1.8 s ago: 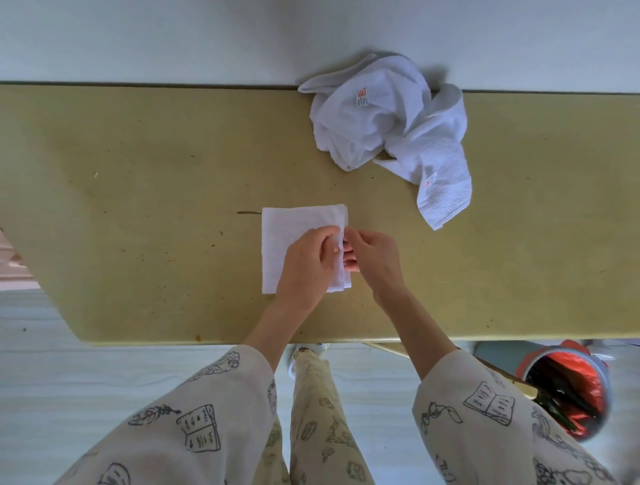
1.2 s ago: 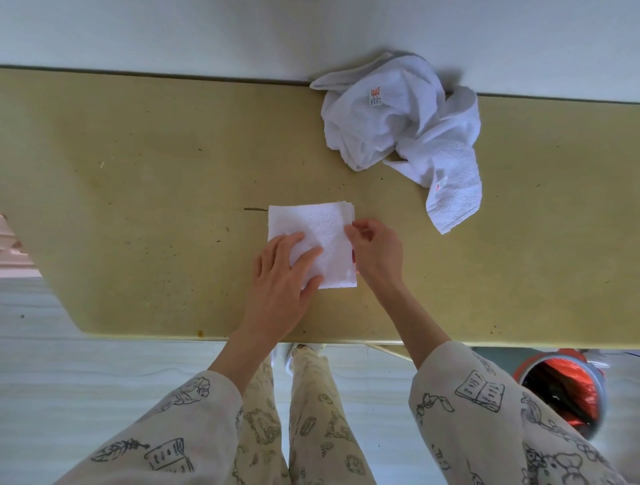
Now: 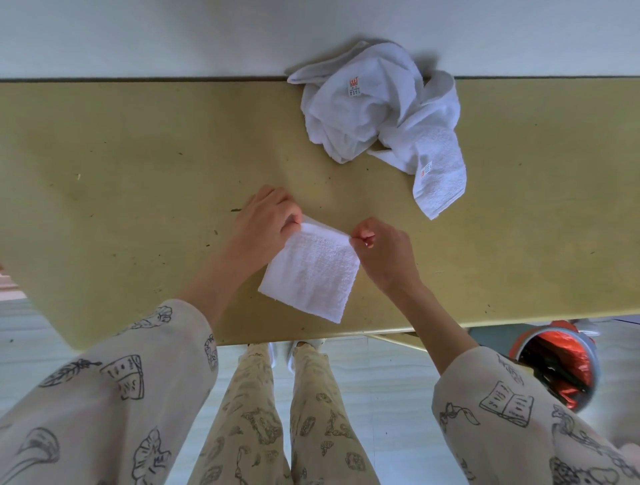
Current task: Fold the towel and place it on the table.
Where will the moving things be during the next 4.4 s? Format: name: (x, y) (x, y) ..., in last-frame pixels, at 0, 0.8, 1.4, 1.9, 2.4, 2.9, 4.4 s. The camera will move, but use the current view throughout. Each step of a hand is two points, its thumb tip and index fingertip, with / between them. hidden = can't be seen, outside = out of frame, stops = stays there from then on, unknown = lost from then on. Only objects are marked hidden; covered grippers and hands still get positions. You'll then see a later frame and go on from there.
white towel: (312, 268) (315, 271) (303, 266) (309, 264) (304, 268) (299, 258) (299, 254)
left hand: (293, 223)/(292, 224) (293, 215)/(293, 222) (271, 213)/(276, 200) (292, 284)/(287, 247) (324, 319)/(283, 249) (296, 302)/(282, 269) (287, 270)/(278, 238)
right hand: (356, 238)/(351, 240) (357, 236)/(355, 229) (314, 254)/(319, 227) (323, 260)/(339, 231) (308, 252)/(312, 214) (311, 245)/(323, 209) (311, 243)/(330, 208)

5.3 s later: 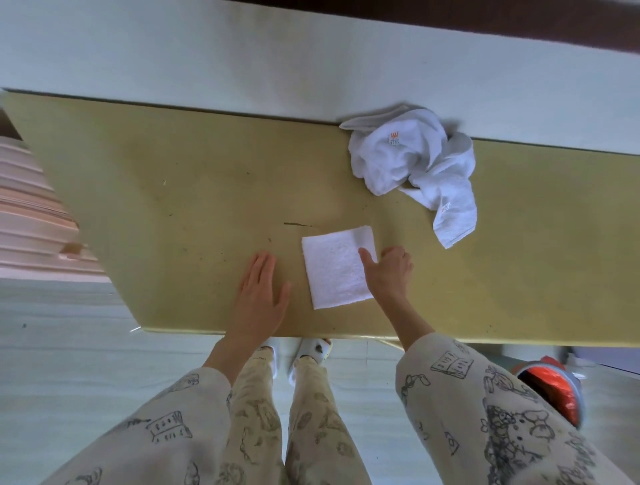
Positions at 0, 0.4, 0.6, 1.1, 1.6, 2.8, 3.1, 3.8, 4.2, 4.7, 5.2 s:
white towel: (339, 267) (331, 273) (325, 274) (157, 477) hidden hidden hidden hidden hidden hidden hidden
left hand: (290, 277)/(269, 250) (235, 291)/(229, 269) (218, 301)/(215, 279) outside unknown
right hand: (362, 248)/(386, 252) (343, 256)/(362, 267) (342, 255)/(351, 258) (167, 419)/(173, 401) unknown

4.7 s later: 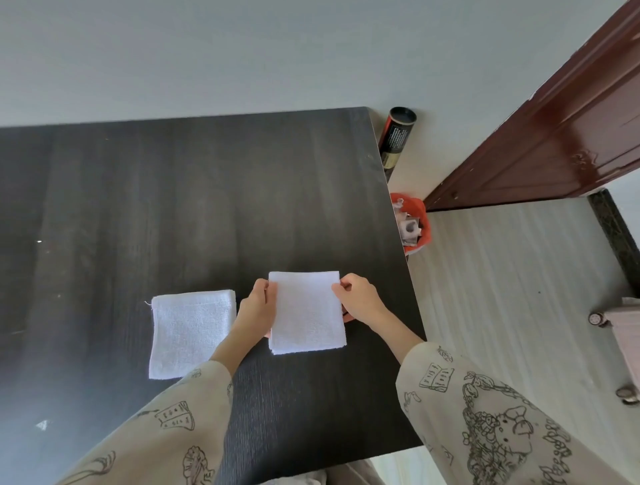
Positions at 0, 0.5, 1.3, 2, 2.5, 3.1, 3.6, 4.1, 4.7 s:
white towel: (306, 311) (335, 339) hidden hidden hidden hidden hidden hidden hidden
left hand: (272, 281)/(275, 292) (351, 294)/(351, 283) outside outside outside outside outside outside outside
right hand: (335, 282)/(337, 286) (443, 315)/(436, 321) outside outside outside outside outside outside outside

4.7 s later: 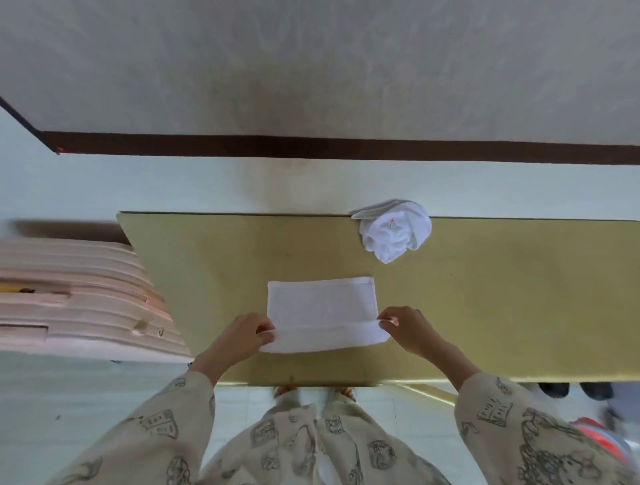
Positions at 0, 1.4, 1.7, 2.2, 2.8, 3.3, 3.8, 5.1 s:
white towel: (323, 315) (323, 309) (323, 308) (322, 308) (320, 309) (321, 309) (323, 307) (350, 300)
left hand: (272, 332)/(273, 338) (272, 289)/(271, 289) (270, 287)/(270, 289) (258, 284)/(254, 284) (298, 308)/(290, 286) (261, 308)/(244, 298) (283, 306)/(269, 306) (367, 283)/(369, 293)
right hand: (382, 321)/(377, 319) (365, 277)/(372, 283) (366, 276)/(373, 284) (373, 270)/(377, 274) (337, 302)/(342, 280) (335, 303)/(342, 280) (334, 304)/(341, 279) (382, 295)/(373, 299)

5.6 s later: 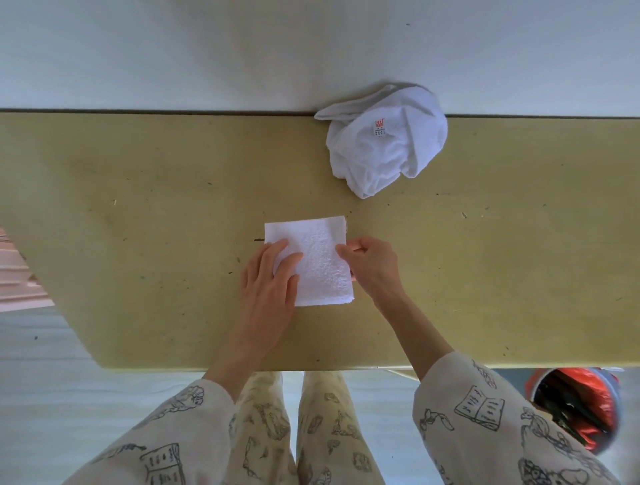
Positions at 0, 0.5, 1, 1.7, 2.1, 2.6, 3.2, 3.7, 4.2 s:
white towel: (311, 260) (309, 264) (302, 265) (303, 266) (300, 264) (301, 265) (300, 265) (311, 264) (288, 289)
left hand: (289, 274)/(295, 256) (269, 288)/(290, 256) (285, 264)/(278, 231) (263, 278)/(247, 239) (277, 301)/(269, 257) (268, 298)/(265, 257) (286, 290)/(273, 252) (268, 286)/(255, 242) (198, 336)/(181, 309)
right hand: (339, 245)/(340, 250) (335, 251)/(341, 254) (316, 256)/(327, 226) (315, 254)/(327, 221) (314, 254)/(327, 220) (314, 255)/(327, 221) (313, 255)/(329, 223) (327, 234)/(350, 240) (305, 251)/(310, 249)

